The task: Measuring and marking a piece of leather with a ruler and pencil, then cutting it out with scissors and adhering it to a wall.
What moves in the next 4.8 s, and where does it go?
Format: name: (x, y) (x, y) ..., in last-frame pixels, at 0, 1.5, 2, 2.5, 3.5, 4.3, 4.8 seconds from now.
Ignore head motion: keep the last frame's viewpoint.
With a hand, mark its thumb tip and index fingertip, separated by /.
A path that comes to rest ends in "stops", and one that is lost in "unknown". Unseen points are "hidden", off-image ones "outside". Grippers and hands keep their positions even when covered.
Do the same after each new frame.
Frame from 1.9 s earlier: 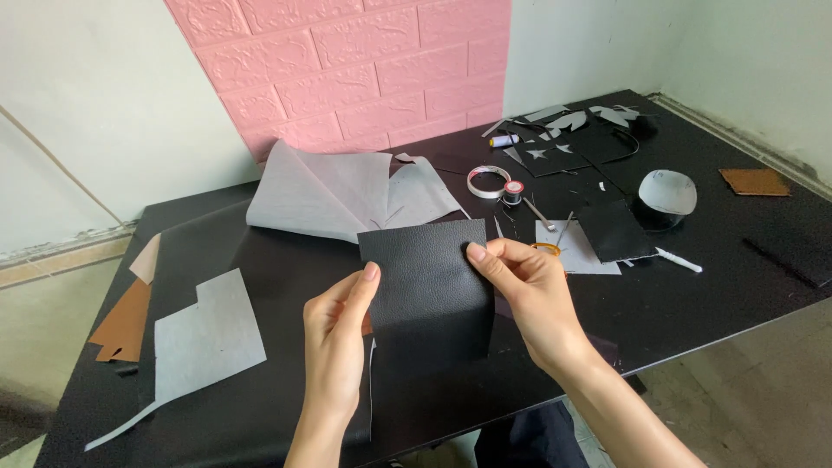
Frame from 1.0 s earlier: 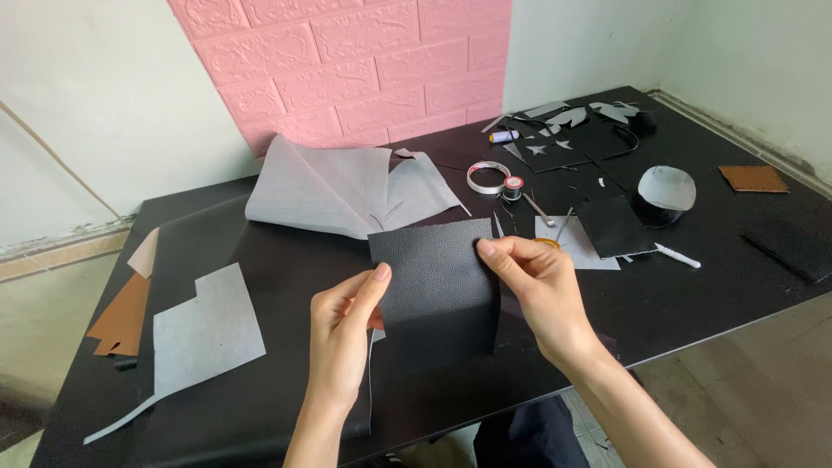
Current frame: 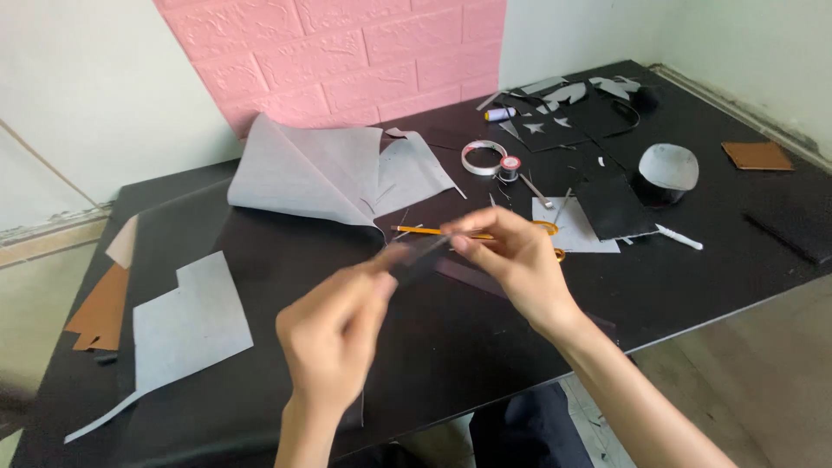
black leather rectangle with grey backing: (416, 263) (408, 337) (394, 330) (398, 298) (343, 247) (304, 258) (321, 257)
orange-handled scissors: (546, 234) (546, 234) (519, 237) (486, 232) (409, 207) (360, 244) (356, 253)
left hand: (380, 275)/(400, 280) (461, 359)/(444, 305) (436, 323)/(421, 278) (428, 260)/(410, 269) (375, 221)/(303, 208) (350, 220)/(281, 220) (360, 226)/(293, 225)
right hand: (455, 242)/(454, 234) (560, 282)/(551, 266) (549, 264)/(548, 253) (534, 258)/(536, 237) (476, 293)/(479, 289) (429, 331)/(430, 352) (413, 338)/(417, 359)

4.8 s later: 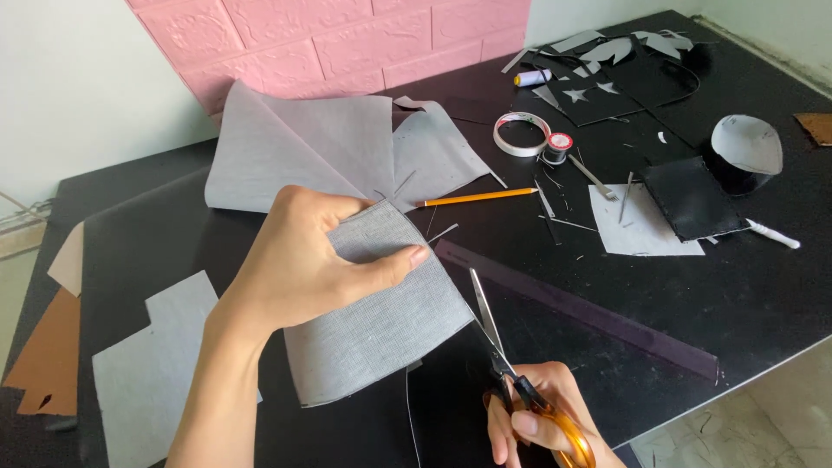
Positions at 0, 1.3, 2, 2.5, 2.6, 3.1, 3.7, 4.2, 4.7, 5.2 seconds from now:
orange-handled scissors: (510, 374) (505, 374) (491, 374) (491, 371) (490, 371) (488, 369) stops
left hand: (422, 255)/(326, 263) (429, 265)/(335, 266) (418, 265)/(316, 254) (413, 264)/(310, 248) (412, 265)/(308, 247) (408, 262)/(307, 251) (407, 259)/(316, 257) (409, 260)/(313, 255) (413, 264)/(346, 277) (419, 267)/(346, 274)
right hand: (506, 411)/(505, 433) (499, 407)/(498, 435) (481, 406)/(492, 429) (479, 401)/(492, 428) (478, 400)/(489, 425) (477, 400)/(488, 426) (477, 402)/(492, 426) (479, 398)/(492, 426) stops

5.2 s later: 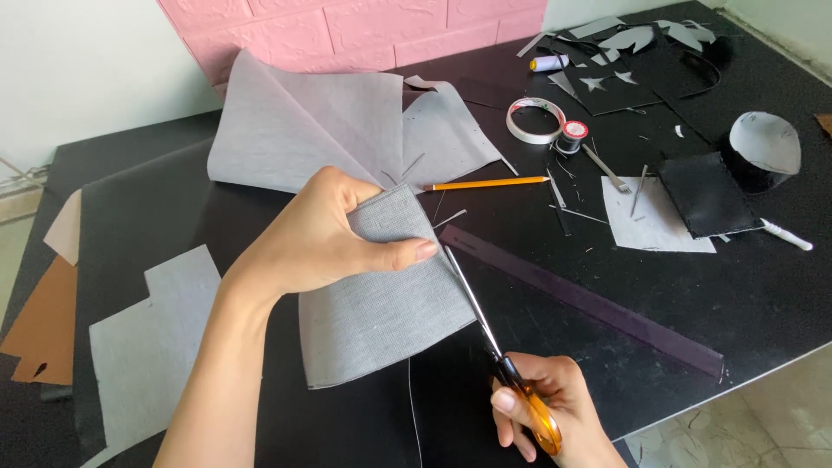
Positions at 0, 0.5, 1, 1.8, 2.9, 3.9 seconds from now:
black leather rectangle with grey backing: (381, 291) (383, 288) (366, 292) (366, 292) (366, 292) (271, 279)
orange-handled scissors: (499, 355) (495, 354) (521, 393) (523, 405) (493, 353) (440, 288)
left hand: (432, 252)/(356, 256) (428, 252)/(357, 257) (516, 352)/(466, 122) (445, 375)/(406, 215) (375, 203)/(375, 147) (342, 204)/(229, 205)
right hand: (488, 387)/(497, 417) (485, 386)/(493, 413) (491, 379)/(492, 401) (489, 418)/(474, 397) (480, 380)/(489, 422) (439, 322)/(466, 349)

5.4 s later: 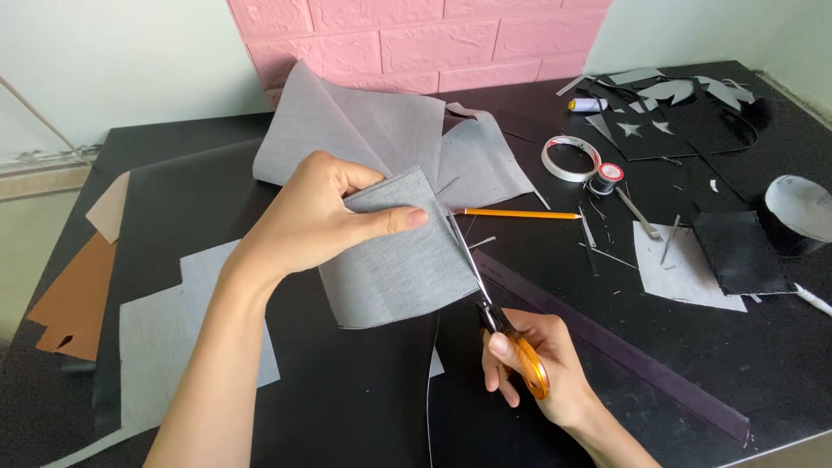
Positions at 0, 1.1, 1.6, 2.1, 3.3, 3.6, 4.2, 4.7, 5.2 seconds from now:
black leather rectangle with grey backing: (394, 255) (393, 253) (401, 261) (398, 256) (401, 258) (403, 263) (412, 273) (400, 210) (420, 198)
orange-handled scissors: (490, 306) (498, 303) (495, 309) (491, 303) (481, 311) (500, 294) (505, 284) (508, 292) (517, 294)
left hand: (428, 220)/(335, 218) (421, 217)/(327, 211) (432, 225)/(334, 213) (430, 221)/(336, 213) (429, 222)/(333, 208) (436, 233)/(342, 222) (450, 243)/(362, 227) (404, 163)/(321, 176) (403, 148)/(381, 189)
right hand: (488, 336)/(491, 375) (499, 338)/(495, 378) (497, 339)/(492, 381) (491, 335)/(492, 378) (476, 342)/(490, 367) (509, 328)/(498, 373) (491, 310)/(493, 341) (525, 332)/(555, 329) (537, 329)/(558, 323)

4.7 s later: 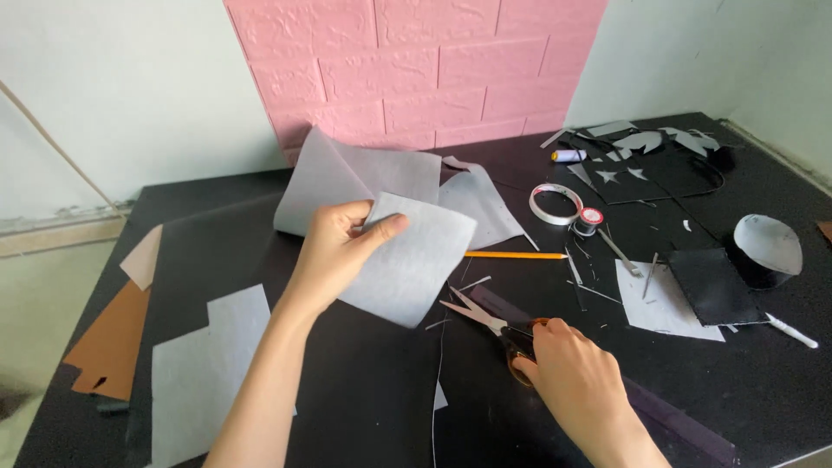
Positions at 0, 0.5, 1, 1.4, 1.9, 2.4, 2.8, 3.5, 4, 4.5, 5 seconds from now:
black leather rectangle with grey backing: (404, 260) (420, 249) (448, 257) (410, 220) (408, 221) (430, 213) (413, 129) (400, 87) stops
left hand: (407, 221)/(340, 233) (405, 208)/(387, 241) (430, 216)/(428, 235) (380, 196)/(377, 196) (372, 194)/(371, 195) (403, 190)/(388, 179) (396, 155)/(366, 131) (386, 170)/(377, 153) (388, 170)/(378, 154) stops
right hand: (519, 365)/(545, 361) (530, 362)/(549, 356) (499, 222)/(490, 228) (451, 178)/(453, 186) (444, 175)/(444, 182) (453, 158)/(452, 163) (444, 82)/(443, 92) (414, 57)/(427, 62) (417, 57)/(419, 51) (398, 88)/(394, 49) (388, 97)/(383, 53)

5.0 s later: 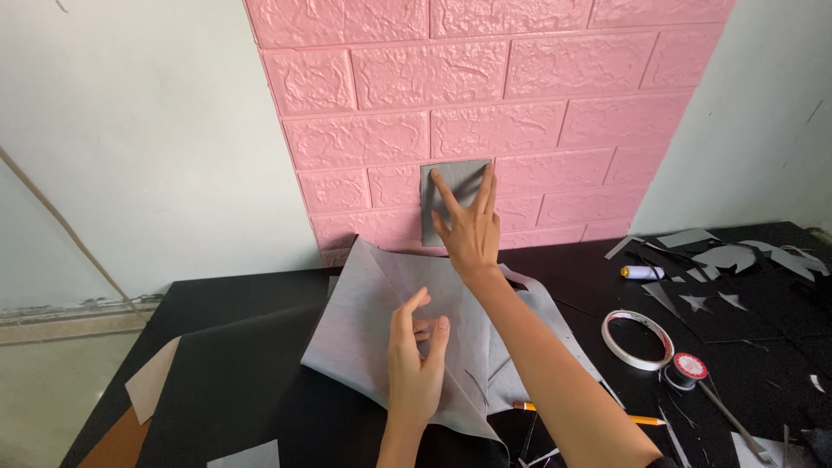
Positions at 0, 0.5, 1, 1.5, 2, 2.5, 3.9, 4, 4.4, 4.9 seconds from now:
black leather rectangle with grey backing: (455, 203) (455, 203) (452, 203) (476, 198) (542, 307) (541, 223) (591, 80) stops
left hand: (442, 320)/(431, 292) (443, 321)/(429, 291) (443, 320)/(428, 292) (446, 322)/(434, 296) (491, 301)/(474, 295) (518, 217)/(480, 207) (554, 90)/(594, 54) (571, 99)/(597, 54) (567, 88)/(609, 46) (560, 88)/(602, 48)
right hand: (438, 210)/(437, 168) (429, 212)/(430, 169) (471, 204)/(457, 180) (497, 183)/(499, 182) (596, 310)/(591, 300) (582, 245)/(584, 241) (643, 90)/(662, 41) (630, 96)/(656, 42) (621, 98)/(657, 42) (622, 102)/(659, 38)

